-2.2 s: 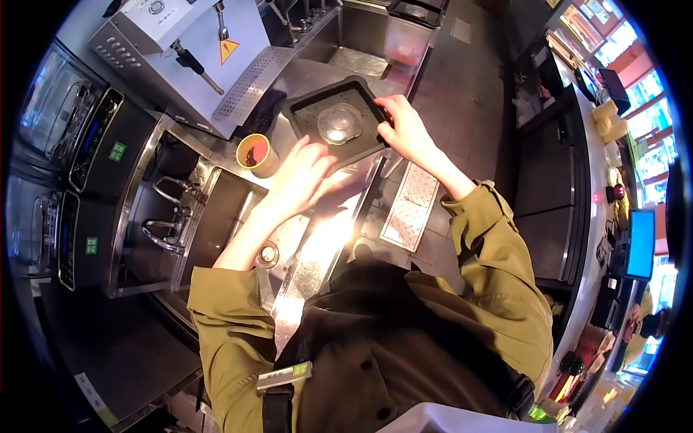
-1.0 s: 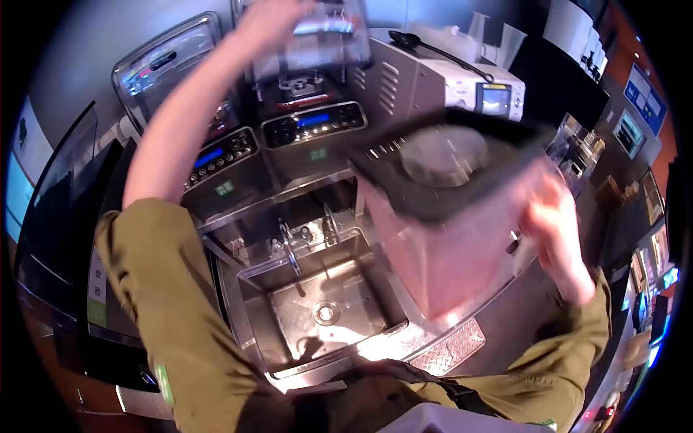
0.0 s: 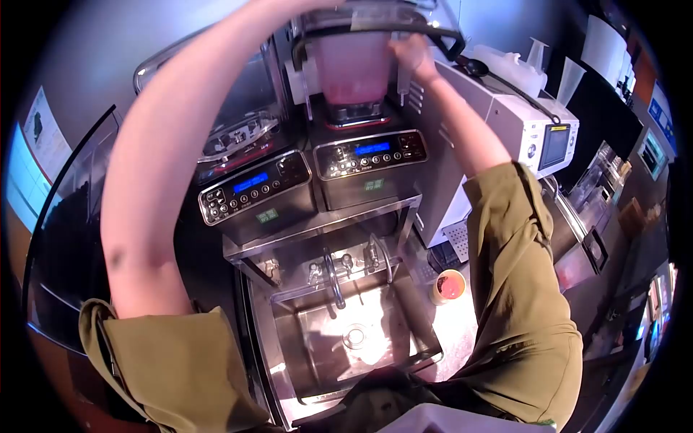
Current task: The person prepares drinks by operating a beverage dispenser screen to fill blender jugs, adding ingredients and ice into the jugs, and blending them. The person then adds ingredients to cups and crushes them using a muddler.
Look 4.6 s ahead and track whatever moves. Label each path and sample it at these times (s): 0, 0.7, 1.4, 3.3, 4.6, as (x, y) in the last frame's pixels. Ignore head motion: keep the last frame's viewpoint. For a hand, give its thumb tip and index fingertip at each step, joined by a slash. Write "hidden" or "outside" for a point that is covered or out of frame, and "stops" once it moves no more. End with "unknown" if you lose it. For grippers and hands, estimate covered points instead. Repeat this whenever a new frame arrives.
clear blender jug with black lid and pink contents: (578, 260) (578, 260) (578, 259) (220, 97) (220, 97)
clear hinged blender sound cover: (368, 18) (363, 88) hidden (363, 48) (363, 48)
clear hinged blender sound cover: (230, 100) (230, 100) hidden (179, 91) (614, 201)

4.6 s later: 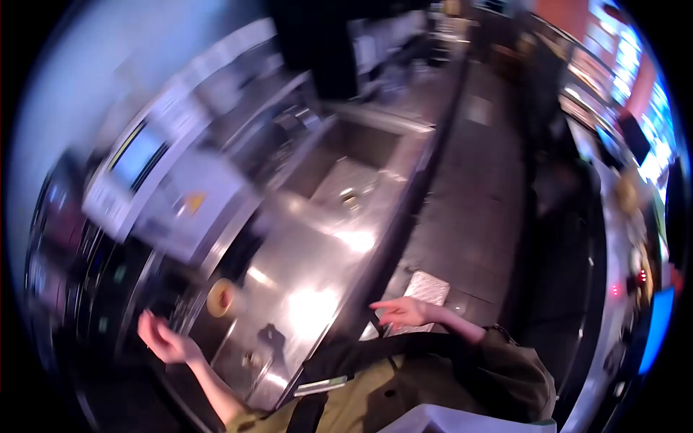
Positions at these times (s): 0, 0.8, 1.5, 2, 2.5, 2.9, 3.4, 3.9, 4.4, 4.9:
left hand: (154, 314)/(144, 303) (502, 66)/(504, 61) (467, 24)/(466, 22) (460, 23)/(453, 19) stops
right hand: (385, 320)/(370, 305) (540, 229)/(543, 230) (481, 39)/(480, 38) (450, 35)/(448, 35) (456, 8)/(453, 6) (461, 11)/(458, 8) (462, 9)/(457, 7) (462, 10)/(459, 9) (465, 11)/(464, 11) (461, 10)/(457, 10)

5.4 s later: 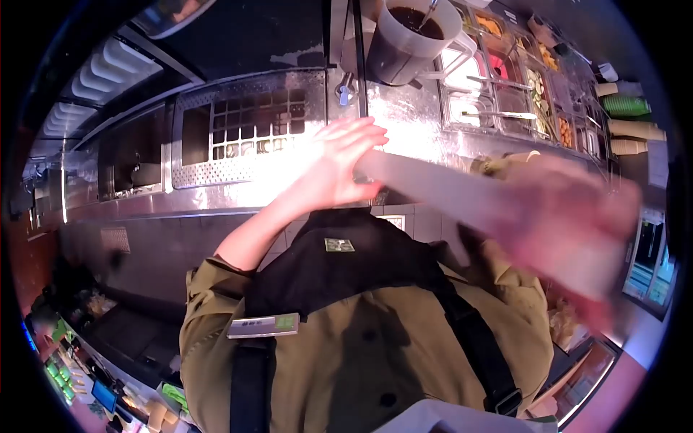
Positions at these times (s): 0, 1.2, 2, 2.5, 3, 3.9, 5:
clear plastic shaker cup with lime slices: (363, 168) (365, 163) (363, 166) (366, 167) (364, 165) (366, 167) (481, 193)
long white plastic muddler: (476, 200) (473, 177) (487, 178) (490, 185) (480, 186) (530, 187) hidden
left hand: (373, 182)/(381, 139) (374, 184)/(382, 140) (373, 178)/(377, 137) (373, 180)/(378, 134) (373, 178)/(381, 140) (379, 195)/(387, 125) (438, 213)/(426, 94)
right hand: (431, 193)/(411, 143) (450, 182)/(415, 143) (403, 197)/(396, 145) (388, 188)/(382, 150) (397, 189)/(394, 139) (474, 182)/(474, 132) (513, 181)/(545, 201)

